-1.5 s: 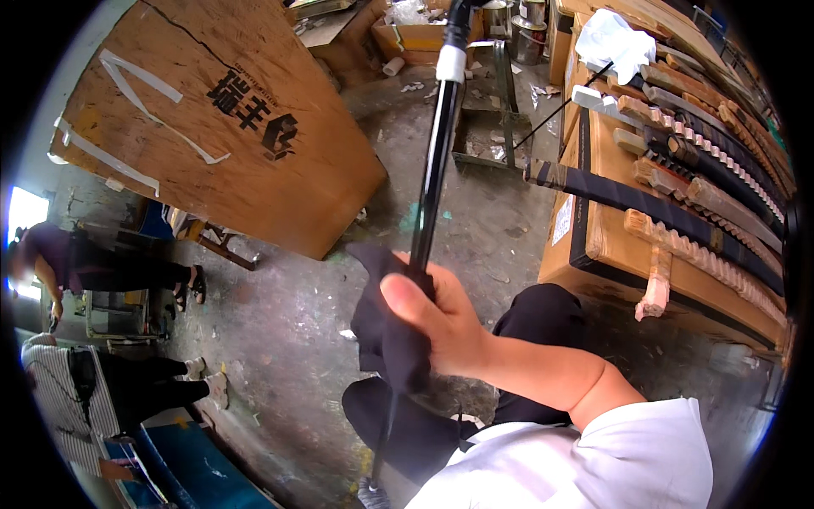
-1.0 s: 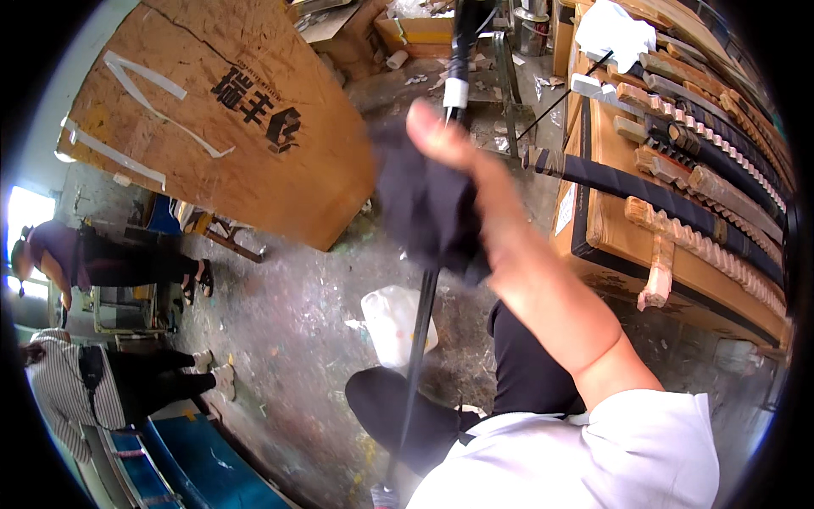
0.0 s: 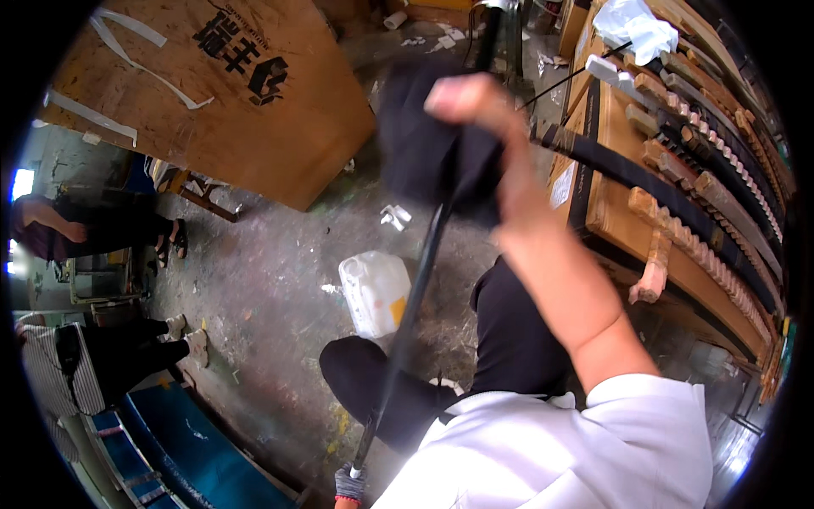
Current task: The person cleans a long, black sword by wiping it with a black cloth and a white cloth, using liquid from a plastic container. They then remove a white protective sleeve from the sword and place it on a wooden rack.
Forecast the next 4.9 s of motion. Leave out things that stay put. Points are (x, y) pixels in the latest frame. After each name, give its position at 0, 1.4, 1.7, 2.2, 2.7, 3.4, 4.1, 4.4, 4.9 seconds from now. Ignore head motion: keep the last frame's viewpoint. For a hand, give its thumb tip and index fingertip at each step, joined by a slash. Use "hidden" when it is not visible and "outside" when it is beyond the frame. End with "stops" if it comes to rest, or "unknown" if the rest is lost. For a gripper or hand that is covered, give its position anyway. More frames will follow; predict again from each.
long black rod (sword) with white bands: (435, 235) (420, 217) (405, 249) (427, 152) (457, 187) (311, 116) (385, 82) (421, 61) (409, 48)
black cloth: (435, 143) (483, 52) (408, 198) (386, 229) (498, 30) (448, 138) (501, 25) (495, 25) (498, 32)
left hand: (357, 466)/(359, 470) (363, 396)/(355, 397) (379, 356)/(368, 353) (382, 361)/(372, 356) (344, 450)/(348, 448) (372, 339)/(369, 341) (399, 310)/(391, 310) (418, 282)/(398, 278) (412, 276)/(400, 276)
right hand: (457, 87)/(432, 105) outside (386, 130)/(377, 158) (369, 176)/(389, 188) outside (432, 106)/(426, 94) outside (505, 5)/outside outside

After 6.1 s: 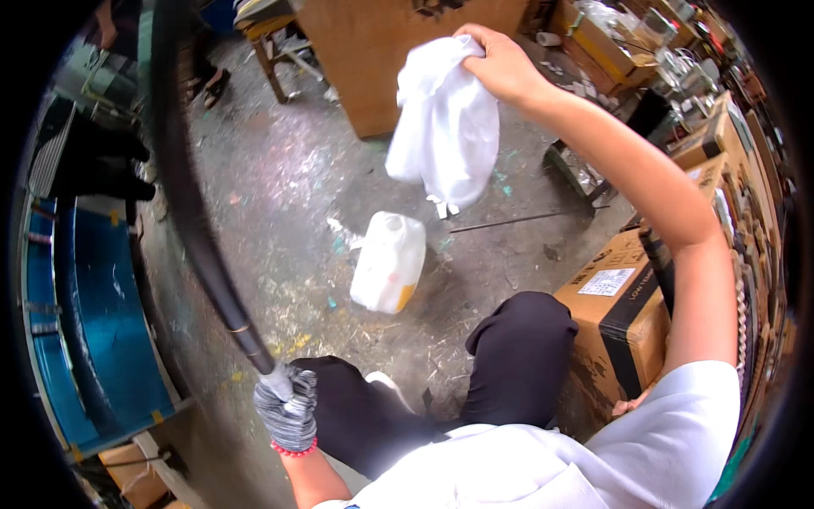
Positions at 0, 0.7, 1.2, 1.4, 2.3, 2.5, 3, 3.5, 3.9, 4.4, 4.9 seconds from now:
long black rod (sword) with white bands: (172, 146) (87, 372) (95, 369) (92, 355) (326, 178) (569, 126) (625, 70) (571, 86) (588, 88) (536, 169) (507, 208)
white cloth: (445, 121) (376, 224) (390, 193) (418, 152) (432, 203) (497, 158) (521, 178) (456, 201) (501, 150) (604, 105) (595, 127)
white plastic jug with yellow label: (388, 262) (385, 270) (400, 244) (407, 225) (380, 263) stops
left hand: (298, 374)/(297, 384) (246, 403)/(249, 414) (246, 408)/(249, 419) (244, 407)/(248, 420) (337, 357)/(327, 359) (440, 310)/(429, 294) (491, 313)/(486, 311) (473, 295)/(476, 292) (375, 342)/(367, 331) (305, 382)/(296, 378) (308, 379)/(300, 378)
right hand: (467, 67)/(452, 52) (380, 229)/(387, 216) (401, 178)/(404, 176) (423, 141)/(420, 140) (447, 181)/(427, 176) (575, 169)/(532, 140) (599, 117)/(554, 106) (511, 159)/(476, 153) (547, 102)/(535, 109) (657, 76)/(639, 77) (691, 89)/(656, 79)

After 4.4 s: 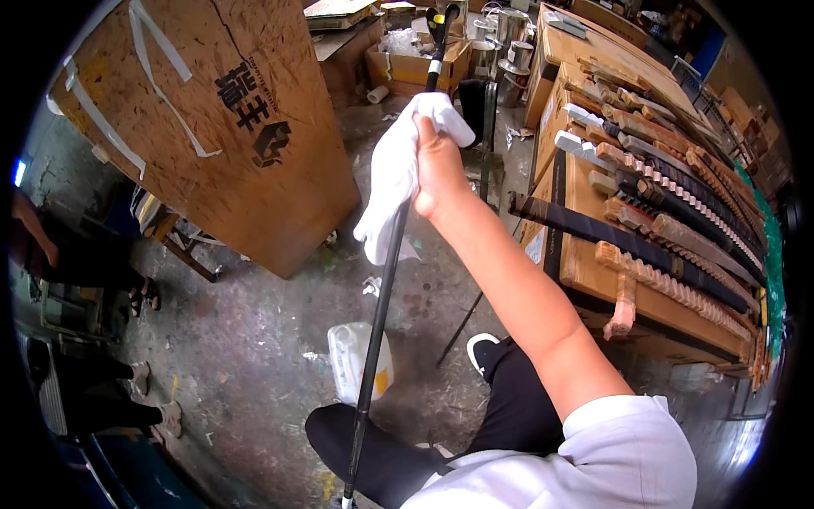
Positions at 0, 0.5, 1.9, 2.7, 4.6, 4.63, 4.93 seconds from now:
long black rod (sword) with white bands: (398, 235) (398, 275) (404, 358) (407, 322) (346, 261) (347, 255) (380, 220)
white cloth: (397, 168) (392, 198) (418, 215) (378, 324) (378, 403) (382, 401) (373, 333)
left hand: (362, 481)/(354, 482) (364, 478)/(358, 481) outside (373, 446)/(369, 442) (390, 438)/(394, 397) (395, 435)/(391, 389) (418, 424)/(398, 398)
right hand: (418, 111)/(407, 124) (431, 108)/(408, 125) (445, 138)/(413, 142) (385, 273)/(357, 267) (368, 422)/(345, 399) (373, 430)/(350, 407) (359, 359)/(352, 336)

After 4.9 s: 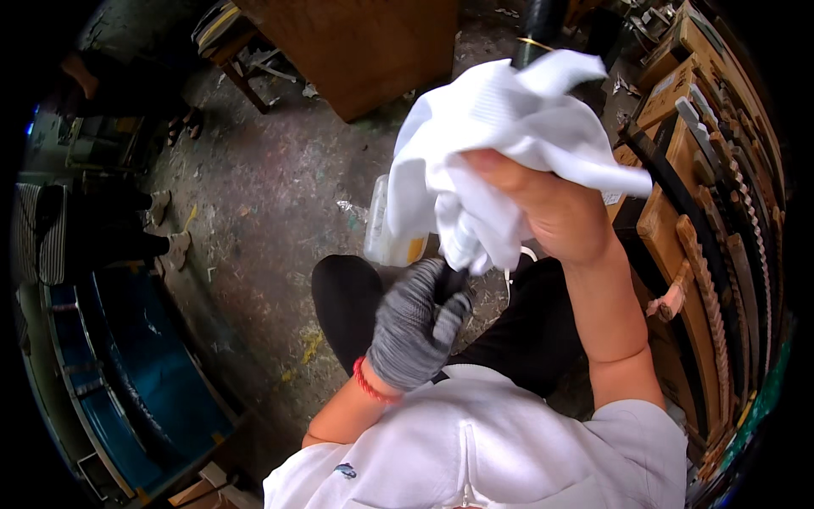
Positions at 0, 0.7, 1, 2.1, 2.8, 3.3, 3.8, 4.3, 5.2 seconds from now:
long black rod (sword) with white bands: (539, 32) (551, 100) (536, 51) (576, 159) (449, 64) (175, 194) (107, 279) (175, 153) (557, 50)
white cloth: (496, 140) (493, 236) (486, 202) (664, 48) (454, 221) (426, 264) (500, 181) (429, 280) (422, 228)
left hand: (463, 303)/(453, 262) (499, 334)/(496, 270) (471, 322)/(451, 278) (343, 379)/(335, 385) (441, 300)/(432, 245) (258, 249)/(259, 183) (112, 287)/(115, 253) (222, 283)/(251, 234) (458, 269)/(461, 222)
right hand: (467, 163)/(458, 140) (520, 230)/(461, 181) (444, 188)/(449, 192) unknown

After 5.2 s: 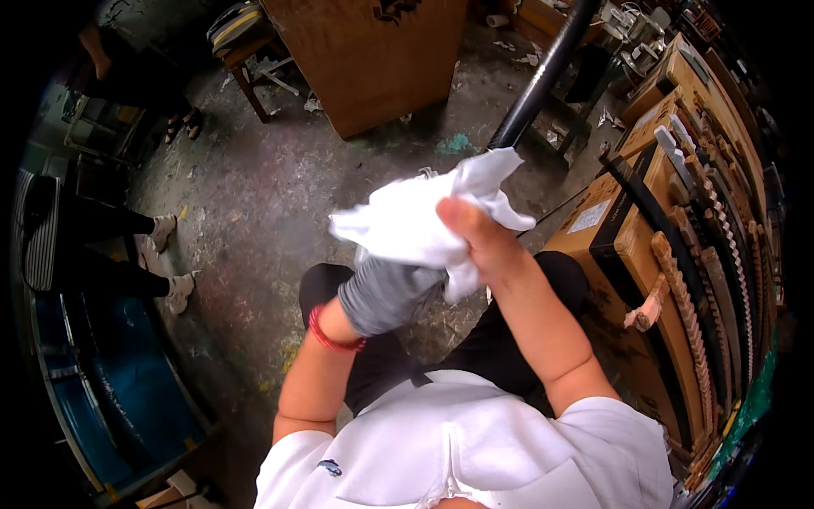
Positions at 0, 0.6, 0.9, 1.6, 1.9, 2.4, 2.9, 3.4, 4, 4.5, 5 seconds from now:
long black rod (sword) with white bands: (541, 83) (576, 106) (555, 91) (547, 155) (551, 156) (493, 207) (353, 37) (233, 42) hidden hidden hidden
white cloth: (426, 219) (479, 191) (438, 238) (619, 90) (599, 109) (549, 130) (507, 167) (565, 195) (717, 123) (708, 131) (708, 131)
left hand: (451, 264)/(455, 223) (459, 274)/(454, 236) (439, 302)/(440, 276) (306, 391)/(300, 393) (310, 388)/(302, 392) (380, 334)/(371, 339) (399, 246)/(391, 260) (323, 229)/(327, 240) (263, 51)/(262, 71) unknown
right hand: (430, 207)/(408, 199) (518, 194)/(475, 176) (460, 204)/(441, 210) (691, 64)/(660, 68) (660, 49)/(635, 56) (619, 64)/(584, 82) (618, 132)/(542, 109) (603, 127)/(595, 131) (735, 121)/(739, 134) (754, 114)/(746, 110) unknown

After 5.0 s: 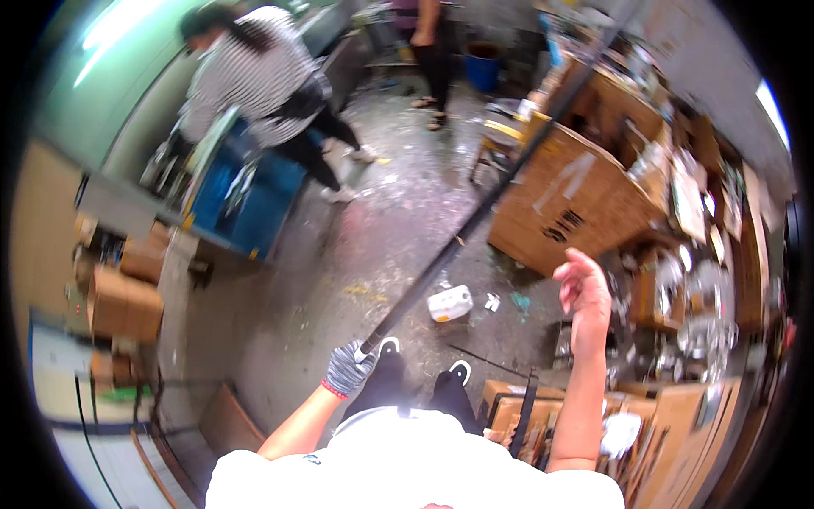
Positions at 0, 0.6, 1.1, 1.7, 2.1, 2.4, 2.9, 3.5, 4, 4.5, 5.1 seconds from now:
long black rod (sword) with white bands: (490, 204) (403, 288) (277, 344) (221, 304) (223, 258) (218, 230) (237, 186) (248, 180) stops
left hand: (374, 353)/(363, 355) (306, 422)/(300, 423) (310, 475)/(308, 482) (246, 395)/(245, 403) (221, 329)/(220, 336) (212, 281)/(211, 284) (232, 214)/(230, 217) (247, 203)/(241, 203) (180, 210)/(200, 196) (231, 250)/(236, 244) (186, 207)/(218, 194)
right hand: (595, 278)/(574, 255) (295, 155)/(298, 198) (219, 311)/(225, 311) (328, 273)/(334, 274) (333, 260)/(335, 263) (326, 289)/(327, 293) (318, 345)/(316, 349) (300, 358)/(299, 362) (281, 281)/(287, 283) (199, 238)/(210, 235) (282, 184)/(261, 196)

